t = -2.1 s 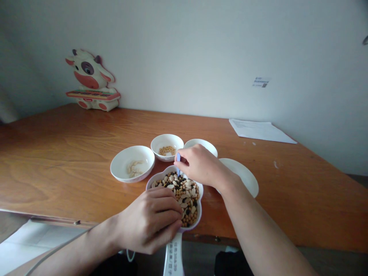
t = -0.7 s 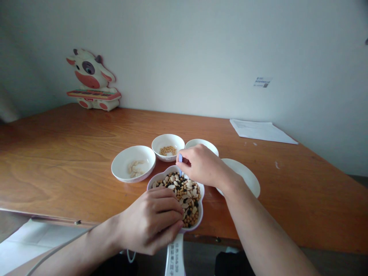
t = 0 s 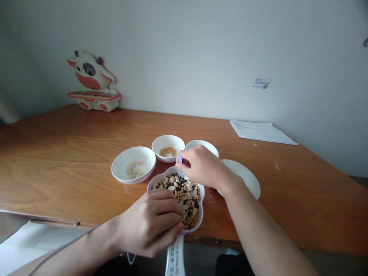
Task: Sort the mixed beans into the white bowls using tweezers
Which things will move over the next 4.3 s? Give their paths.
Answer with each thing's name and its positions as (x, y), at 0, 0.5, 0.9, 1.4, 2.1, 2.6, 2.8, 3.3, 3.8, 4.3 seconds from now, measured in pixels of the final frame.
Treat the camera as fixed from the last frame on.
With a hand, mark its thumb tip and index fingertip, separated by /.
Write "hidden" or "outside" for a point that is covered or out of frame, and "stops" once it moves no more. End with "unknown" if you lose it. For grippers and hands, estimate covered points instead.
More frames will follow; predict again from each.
lavender-blue tweezers: (180, 164) (180, 164) (180, 165) (202, 146) (191, 154) (181, 162) stops
left hand: (181, 223)/(185, 229) (181, 225)/(186, 231) (182, 223)/(187, 230) (182, 225)/(185, 235) (190, 233)/(190, 242) (188, 231)/(191, 238) (188, 231)/(189, 241) (187, 232)/(191, 239) (185, 232)/(190, 242) (181, 223)/(180, 237)
right hand: (179, 161)/(186, 170) (180, 162)/(185, 171) (180, 162)/(186, 172) (202, 141)/(202, 146) (189, 151)/(189, 157) (180, 162)/(179, 166) (179, 162)/(179, 168) (179, 162)/(184, 170) stops

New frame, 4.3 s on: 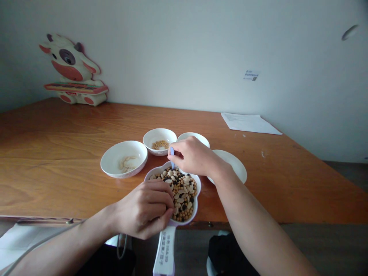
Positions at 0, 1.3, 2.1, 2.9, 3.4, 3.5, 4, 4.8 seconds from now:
lavender-blue tweezers: (173, 156) (174, 156) (173, 157) (173, 157) (179, 151) (178, 152) (173, 157) (172, 158)
right hand: (171, 154)/(176, 162) (173, 153)/(176, 161) (172, 154)/(177, 161) (172, 154)/(179, 162) (177, 149)/(179, 155) (176, 150)/(178, 156) (172, 154)/(178, 162) (172, 154)/(178, 163)

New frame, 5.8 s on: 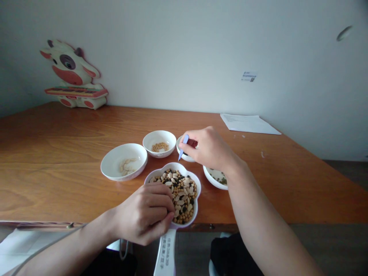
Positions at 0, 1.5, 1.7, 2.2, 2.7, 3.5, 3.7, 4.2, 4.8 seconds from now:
lavender-blue tweezers: (183, 147) (180, 190) (186, 193) (189, 194) (187, 198) (193, 198) (191, 198) (193, 200) (194, 199)
right hand: (182, 143)/(182, 150) (179, 192)/(177, 195) (187, 192)/(184, 197) (190, 192)/(187, 198) (188, 198)/(185, 203) (194, 198)/(190, 204) (193, 198)/(188, 204) (196, 200)/(190, 205) (196, 200)/(190, 203)

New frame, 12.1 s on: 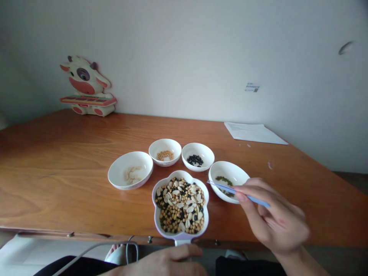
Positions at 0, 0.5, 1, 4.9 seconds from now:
lavender-blue tweezers: (237, 193) (264, 186) (196, 226) (232, 190)
right hand: (239, 196)/(235, 191) (265, 188)/(264, 186) (197, 229)/(191, 228) (234, 193)/(230, 188)

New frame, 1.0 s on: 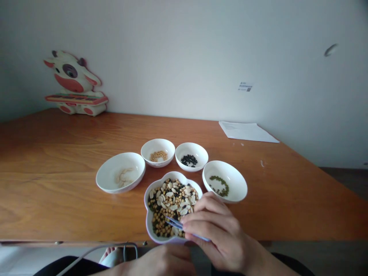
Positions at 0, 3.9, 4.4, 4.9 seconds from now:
lavender-blue tweezers: (187, 229) (224, 190) (242, 190) (189, 216)
right hand: (188, 232)/(182, 232) (227, 193)/(222, 189) (241, 192)/(239, 189) (189, 218)/(182, 217)

